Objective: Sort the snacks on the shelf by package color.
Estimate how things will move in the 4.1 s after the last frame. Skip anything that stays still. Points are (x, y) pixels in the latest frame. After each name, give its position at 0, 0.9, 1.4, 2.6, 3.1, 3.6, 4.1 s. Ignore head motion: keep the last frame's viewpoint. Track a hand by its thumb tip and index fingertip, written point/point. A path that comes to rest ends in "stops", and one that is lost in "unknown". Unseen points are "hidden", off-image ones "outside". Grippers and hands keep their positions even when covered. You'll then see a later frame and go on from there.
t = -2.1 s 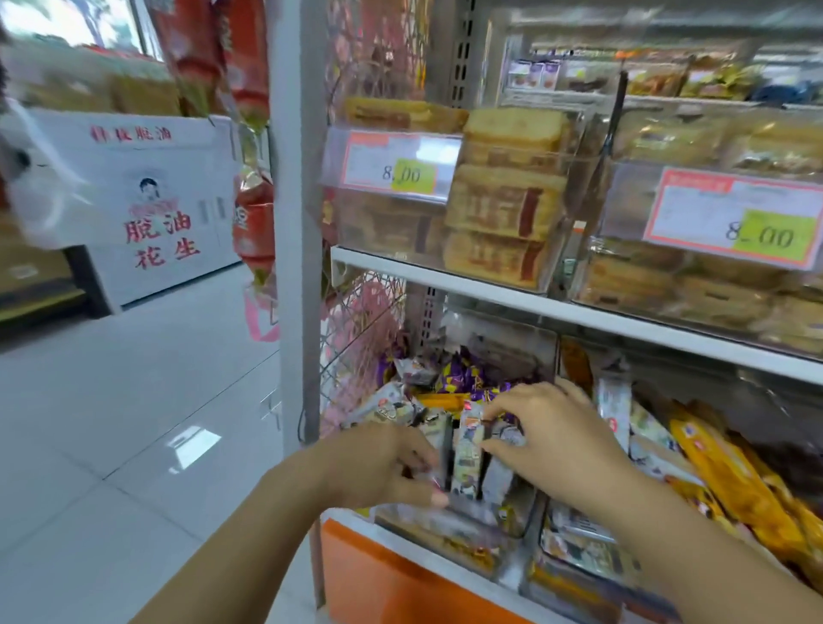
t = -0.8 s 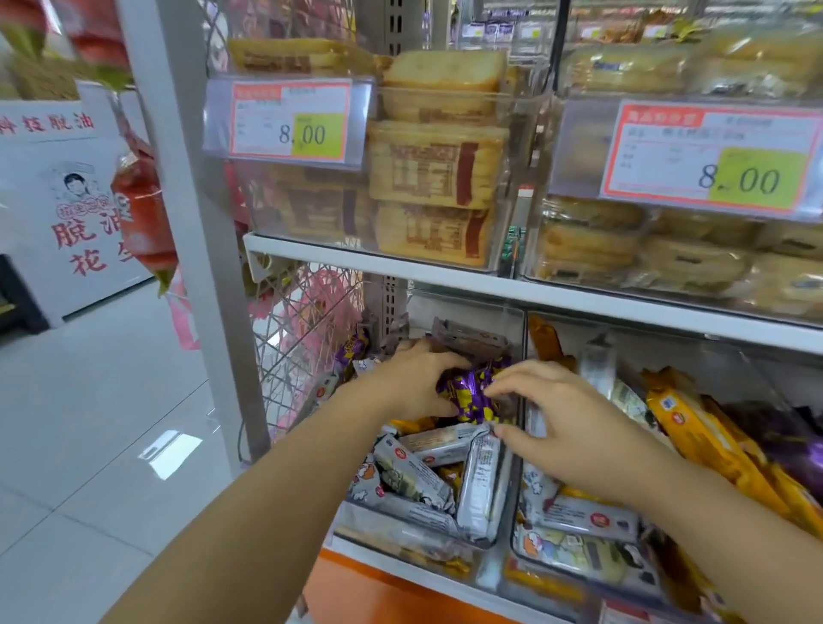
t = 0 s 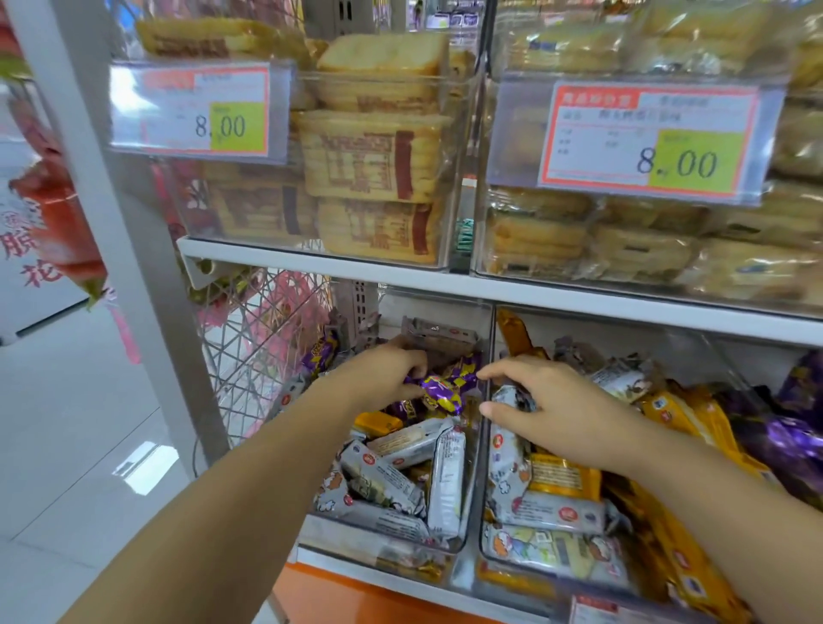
bunch of purple snack packets: (447, 385) hidden hidden outside hidden hidden hidden
left hand: (422, 386)/(419, 371) (481, 420)/(473, 412) outside outside outside outside outside
right hand: (474, 400)/(464, 365) (521, 472)/(523, 389) outside outside outside outside outside

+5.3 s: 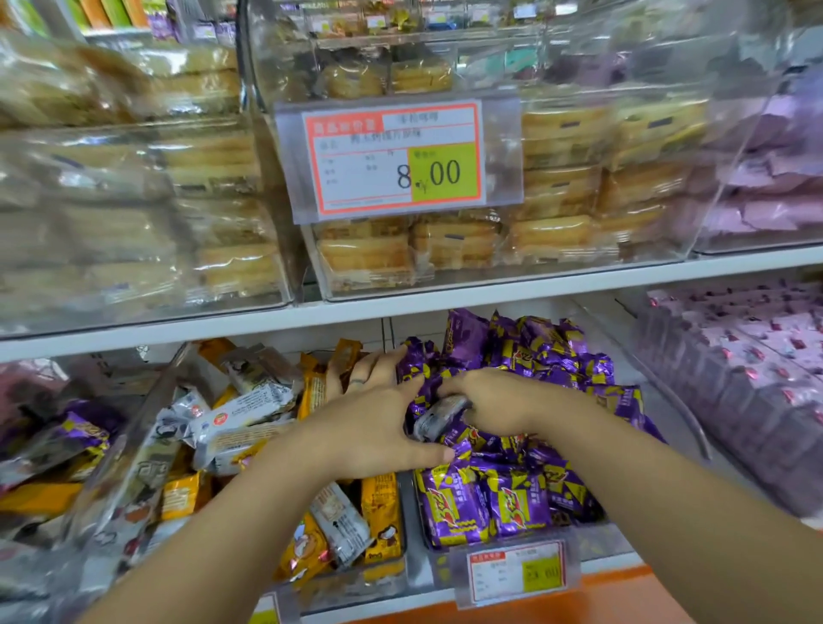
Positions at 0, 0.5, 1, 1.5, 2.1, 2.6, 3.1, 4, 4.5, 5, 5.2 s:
white snack bar: (441, 417) (449, 415) (532, 381) (131, 475) outside outside outside outside hidden hidden hidden
purple snack packet: (87, 426) (87, 426) (87, 426) (87, 426) (76, 419) (87, 373) (44, 443) (49, 419) outside outside outside
left hand: (452, 448)/(428, 365) (453, 454)/(429, 368) (434, 407)/(436, 357) (78, 494)/(76, 409) outside outside outside outside outside outside outside
right hand: (467, 407)/(431, 391) (472, 424)/(455, 399) (542, 399)/(544, 367) (129, 507)/(151, 428) outside (14, 411)/(14, 383) outside outside outside outside outside/(1, 437)

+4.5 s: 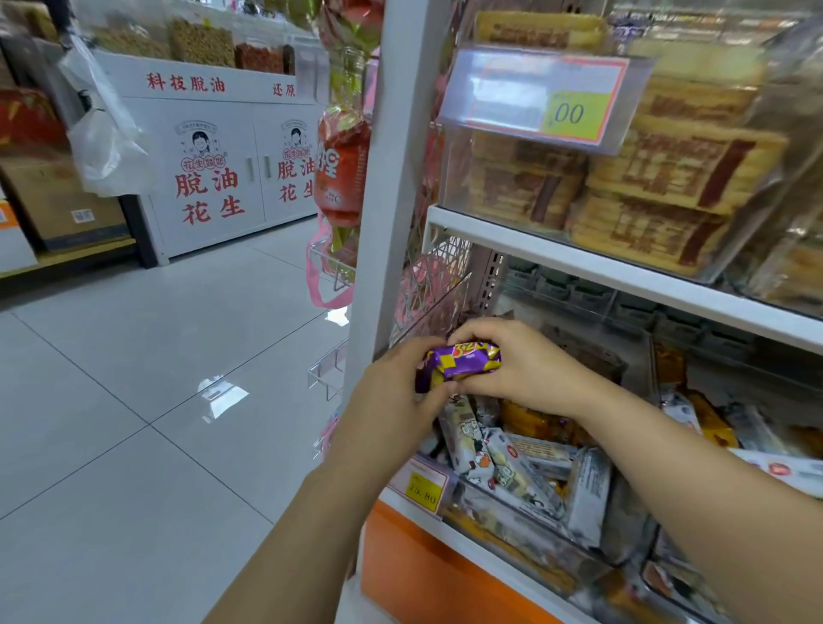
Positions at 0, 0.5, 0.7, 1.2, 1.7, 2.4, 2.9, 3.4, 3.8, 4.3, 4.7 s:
purple snack packet: (459, 362) (414, 354) (415, 354) (443, 356) (533, 433) (734, 413) (750, 407) outside hidden hidden hidden
purple snack packet: hidden hidden hidden (482, 381) (579, 500) (781, 483) outside outside hidden hidden hidden
purple snack packet: hidden hidden hidden hidden hidden (601, 392) (614, 359) outside hidden hidden hidden
left hand: (457, 380)/(448, 330) (419, 367)/(394, 352) (423, 362)/(398, 344) (454, 375)/(434, 357) (551, 487)/(566, 433) (565, 412)/(591, 417) (600, 402)/(618, 365) outside outside outside outside
right hand: (445, 390)/(441, 353) (430, 359)/(443, 336) (440, 350)/(451, 335) (490, 369)/(507, 375) (574, 473)/(597, 485) (786, 466)/(820, 477) outside outside outside outside outside

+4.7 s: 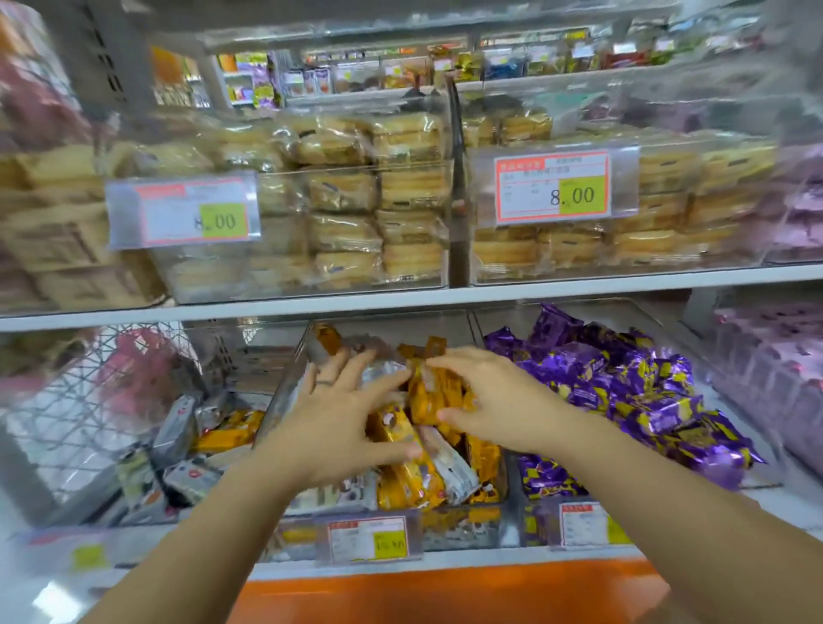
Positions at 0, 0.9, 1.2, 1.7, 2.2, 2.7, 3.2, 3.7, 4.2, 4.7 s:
yellow snack bar: (428, 390) (393, 423) (397, 392) (327, 380) (195, 383) (161, 433) (173, 430) stops
bunch of white snack bars: (383, 377) (344, 376) (359, 365) (284, 357) (160, 393) hidden hidden hidden hidden hidden
handful of white and yellow snack bars: hidden hidden hidden hidden hidden hidden (325, 465) (325, 465) (356, 465) (342, 428)
left hand: (424, 448)/(413, 364) (363, 495)/(367, 380) (374, 431)/(374, 369) (314, 385)/(313, 350) (192, 392)/(189, 393) (146, 417)/(140, 392) (319, 450)/(322, 402) (315, 493)/(326, 452) (347, 493)/(363, 424) (344, 444)/(338, 378)
right hand: (430, 413)/(421, 352) (378, 473)/(378, 376) (374, 430)/(385, 357) (307, 409)/(306, 346) (176, 419)/(186, 356) (168, 411)/(172, 355) (328, 503)/(316, 403) (341, 502)/(324, 413) (394, 491)/(361, 432) (358, 490)/(359, 413)

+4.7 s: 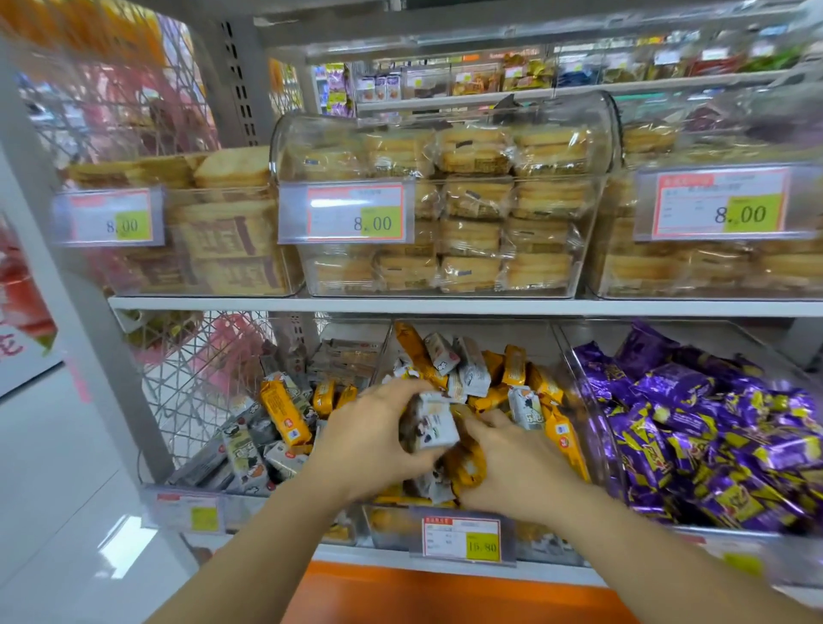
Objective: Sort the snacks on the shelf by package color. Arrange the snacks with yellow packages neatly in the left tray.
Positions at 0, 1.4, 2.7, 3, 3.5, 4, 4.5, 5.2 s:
handful of white and yellow snack bars: (437, 427) (306, 392) (307, 403) stops
white cartoon snack bar: hidden hidden (495, 419) (491, 434) (525, 471) stops
purple snack packet: hidden hidden (514, 382) (514, 382) (514, 382) (519, 383) (559, 350) (615, 343)
left hand: (448, 444)/(441, 379) (351, 392)/(356, 371) (452, 458)/(468, 417) (457, 405)/(474, 375) (512, 363)/(514, 366) (494, 379)/(492, 370) (552, 358)/(554, 337) (500, 366)/(499, 351)
right hand: (453, 490)/(450, 414) (443, 364)/(456, 336) (476, 436)/(472, 384) (490, 453)/(457, 388) (579, 383)/(560, 370) (581, 384)/(561, 368) (570, 375)/(587, 322) (611, 381)/(604, 362)

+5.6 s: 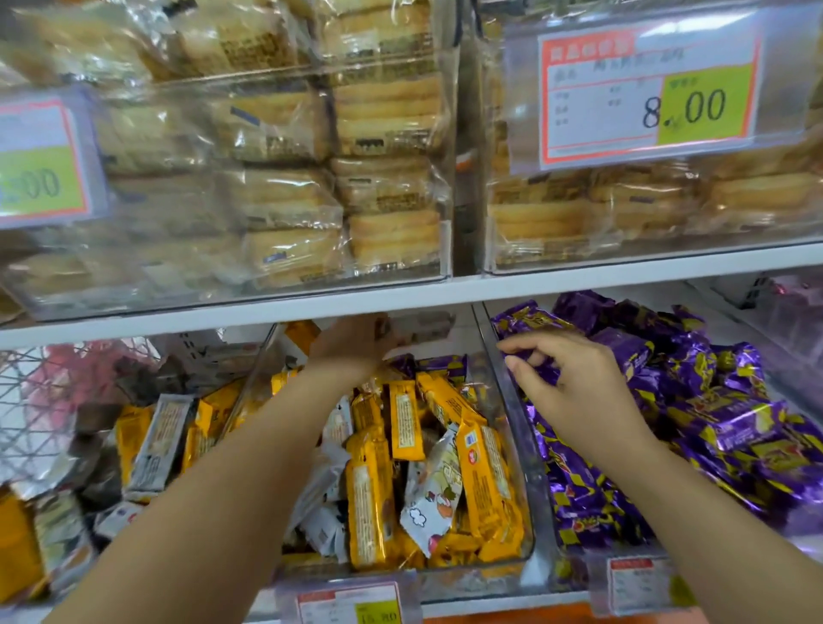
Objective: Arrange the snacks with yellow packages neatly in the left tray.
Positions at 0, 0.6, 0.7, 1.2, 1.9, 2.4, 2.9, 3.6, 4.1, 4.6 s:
white cartoon snack bar: (418, 328) (422, 422) (422, 422) (422, 422) (422, 422) hidden hidden hidden hidden hidden
purple snack packet: (440, 368) (440, 368) (440, 368) (443, 366) (435, 338) (584, 386) (646, 377) hidden hidden hidden
left hand: (397, 328)/(389, 324) (394, 354)/(405, 343) (404, 338)/(415, 332) (410, 358)/(422, 351) (402, 322)/(406, 325) (515, 340)/(517, 326) (594, 430)/(610, 417) (332, 519)/(348, 418) (377, 518)/(407, 435) (310, 464)/(312, 408)
right hand: (510, 362)/(495, 345) (494, 367)/(479, 353) (492, 362)/(477, 348) (491, 354)/(477, 345) (490, 354)/(476, 337) (541, 387)/(548, 340) (643, 375)/(655, 331) (411, 469)/(376, 411) (362, 391)/(338, 371) (405, 479)/(356, 371)

